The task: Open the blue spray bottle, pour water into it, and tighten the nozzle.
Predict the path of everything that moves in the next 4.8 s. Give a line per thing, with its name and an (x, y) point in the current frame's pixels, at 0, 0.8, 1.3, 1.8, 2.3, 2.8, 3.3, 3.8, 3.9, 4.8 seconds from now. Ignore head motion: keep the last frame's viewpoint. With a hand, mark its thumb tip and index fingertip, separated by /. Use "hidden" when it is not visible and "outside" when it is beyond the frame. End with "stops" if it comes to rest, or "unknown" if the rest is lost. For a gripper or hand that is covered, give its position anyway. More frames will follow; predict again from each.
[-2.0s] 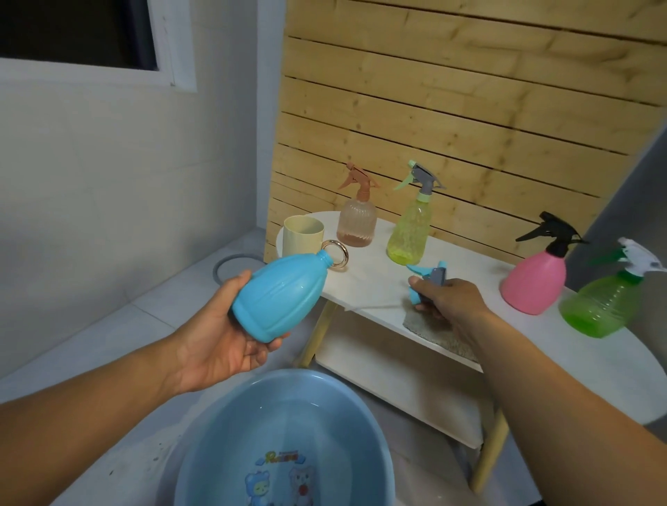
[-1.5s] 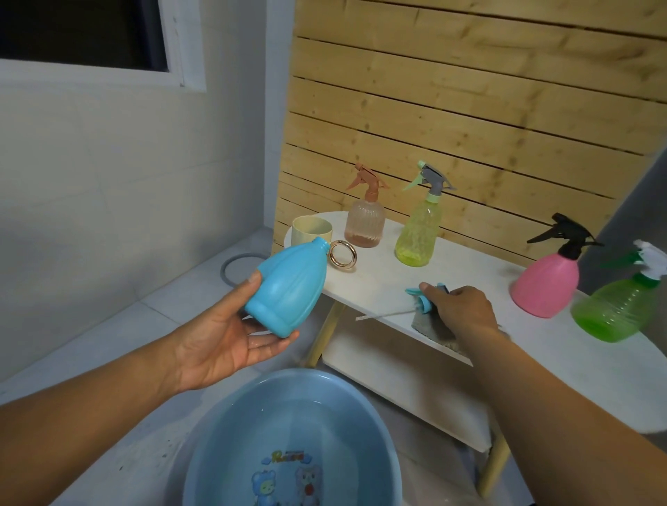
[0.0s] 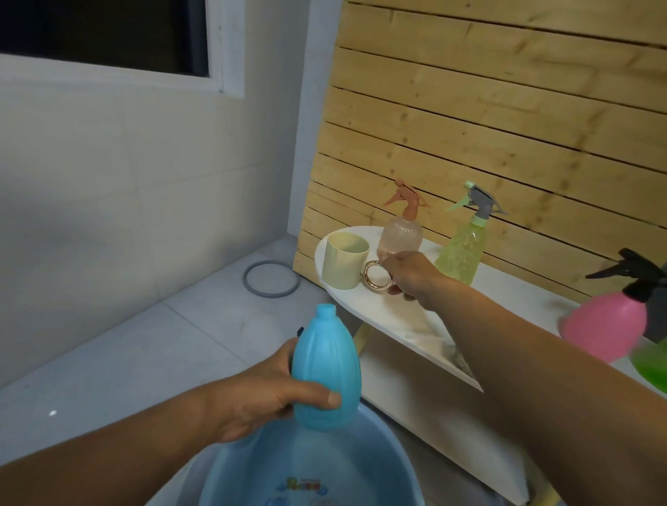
blue spray bottle body: (326, 369) (306, 420) (286, 473) (275, 494) (280, 487) (279, 484) (271, 444) (289, 403) (300, 404) (313, 397)
cream cup with metal ring handle: (345, 260) (338, 306) (328, 405) (343, 492) (347, 480) (328, 498) (340, 453) (374, 384) (381, 362) (375, 360)
left hand: (340, 404)/(330, 347) (312, 475)/(308, 385) outside/(284, 434) outside/(271, 465) outside/(274, 459) outside/(273, 456) (281, 495)/(273, 408) (293, 458)/(305, 358) (304, 460)/(318, 356) (316, 455)/(324, 358)
right hand: (382, 255)/(380, 267) (379, 291)/(383, 319) (361, 388)/(367, 416) (370, 484)/(374, 504) outside/(362, 498) (350, 486)/outside (372, 444)/(384, 458) (414, 344)/(448, 367) (419, 325)/(451, 346) (413, 331)/(437, 354)

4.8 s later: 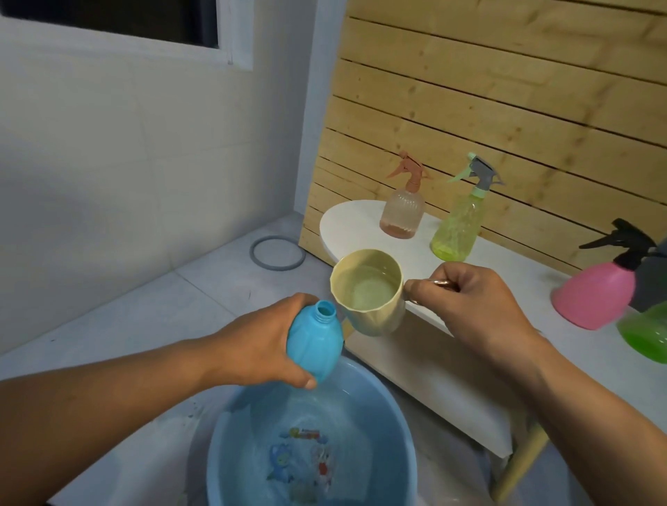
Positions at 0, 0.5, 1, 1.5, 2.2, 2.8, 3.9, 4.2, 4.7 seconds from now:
blue spray bottle body: (315, 340) (312, 348) (310, 350) (310, 351) stops
cream cup with metal ring handle: (369, 291) (365, 296) (359, 299) (357, 300) (355, 300) stops
left hand: (317, 386)/(326, 307) (312, 393)/(323, 314) (309, 393)/(320, 314) (307, 397)/(321, 318) stops
right hand: (407, 280)/(428, 300) (403, 283)/(430, 307) (396, 287)/(422, 309) (397, 289)/(420, 310) (394, 289)/(417, 310) stops

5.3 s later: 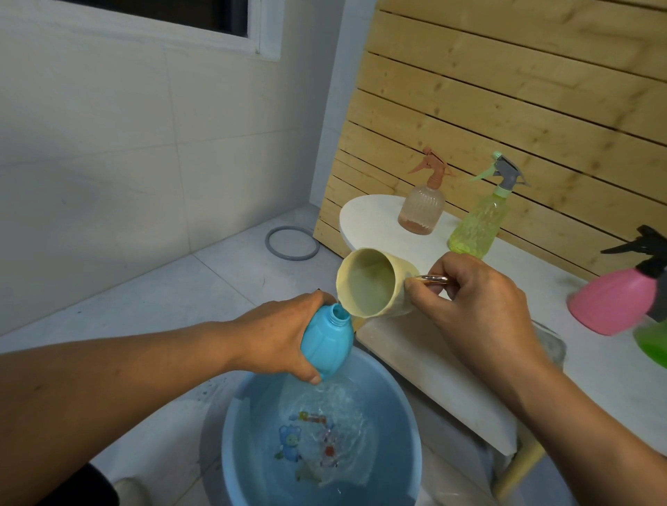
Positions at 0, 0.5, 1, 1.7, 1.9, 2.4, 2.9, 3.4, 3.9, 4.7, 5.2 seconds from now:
blue spray bottle body: (327, 339) (327, 340) (328, 341) (328, 342) (328, 342) (328, 342) (328, 342) (328, 342) (329, 341) (331, 337) (310, 369)
cream cup with metal ring handle: (375, 283) (375, 282) (375, 283) (375, 279) (375, 279) (374, 277) (374, 274) (372, 271) (371, 266) (365, 263) (365, 315)
left hand: (324, 381)/(341, 308) (325, 381)/(340, 309) (325, 382)/(340, 309) (325, 383)/(340, 309) (325, 383)/(340, 310) (325, 382)/(342, 309) (326, 383)/(341, 310) (326, 384)/(342, 308) (327, 383)/(342, 306) (333, 376)/(344, 299) (315, 407)/(316, 339)
right hand: (413, 278)/(434, 296) (412, 278)/(432, 295) (411, 279)/(432, 295) (410, 277)/(430, 290) (408, 276)/(429, 290) (408, 274)/(428, 288) (407, 275)/(426, 284) (404, 276)/(423, 282) (401, 275)/(421, 281) (399, 272)/(419, 287) (397, 315)/(412, 350)

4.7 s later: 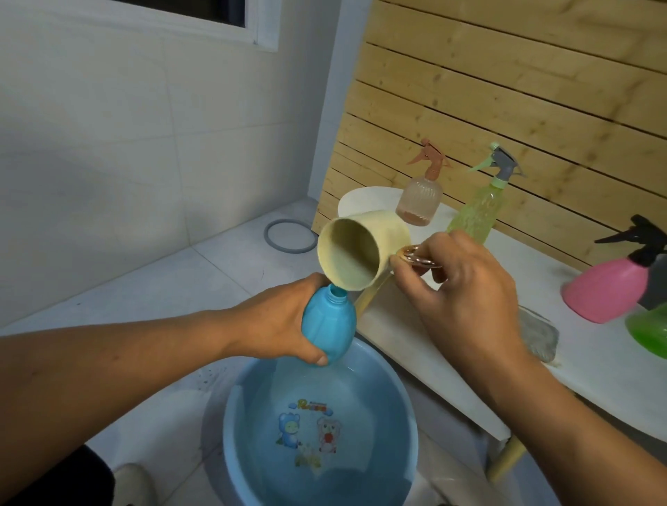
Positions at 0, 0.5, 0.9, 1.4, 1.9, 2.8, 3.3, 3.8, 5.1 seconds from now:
blue spray bottle body: (329, 323) (309, 355) (291, 394) (292, 403) (289, 396) (306, 301) (331, 306) (320, 302) (324, 313)
cream cup with metal ring handle: (363, 249) (362, 302) (346, 394) (352, 401) (335, 405) (376, 283) (389, 236) (372, 240) (366, 254)
left hand: (331, 360)/(342, 287) (314, 392)/(315, 326) (300, 428)/(289, 371) (303, 434)/(290, 380) (300, 426)/(285, 370) (316, 339)/(310, 267) (339, 350)/(339, 275) (326, 341)/(326, 273) (330, 354)/(333, 282)
right hand: (395, 258)/(415, 272) (394, 301)/(408, 335) (368, 395)/(370, 411) (365, 419)/(361, 411) (350, 416)/(350, 429) (414, 276)/(436, 294) (429, 229)/(456, 251) (408, 230)/(432, 256) (404, 244)/(427, 266)

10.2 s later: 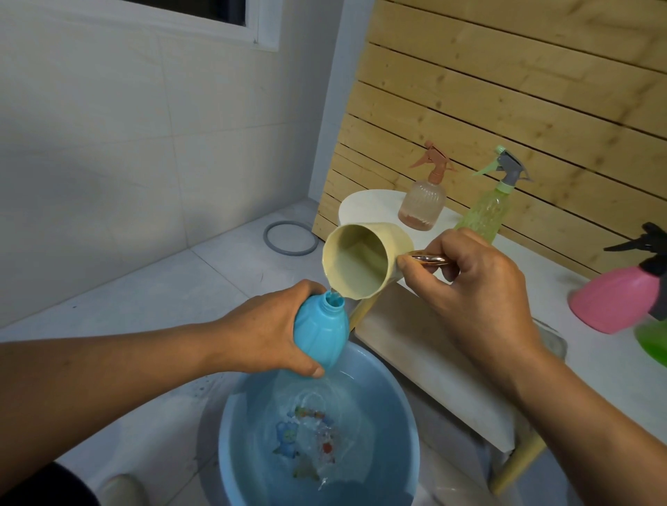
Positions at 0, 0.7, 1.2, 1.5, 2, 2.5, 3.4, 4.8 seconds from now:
blue spray bottle body: (321, 330) (321, 330) (322, 331) (322, 331) (322, 331) (322, 332) (314, 332) (300, 393)
cream cup with metal ring handle: (366, 259) (366, 257) (367, 254) (366, 253) (365, 251) (363, 249) (365, 273) (348, 409)
left hand: (326, 373)/(331, 296) (327, 374)/(332, 297) (327, 374)/(333, 297) (328, 374)/(333, 297) (328, 375)/(333, 298) (329, 374)/(333, 297) (325, 378)/(323, 296) (316, 420)/(298, 366)
right hand: (406, 256)/(424, 273) (405, 257)/(421, 271) (404, 258)/(419, 267) (403, 259)/(418, 267) (400, 261)/(420, 268) (400, 259)/(421, 269) (411, 269)/(416, 305) (369, 428)/(359, 408)

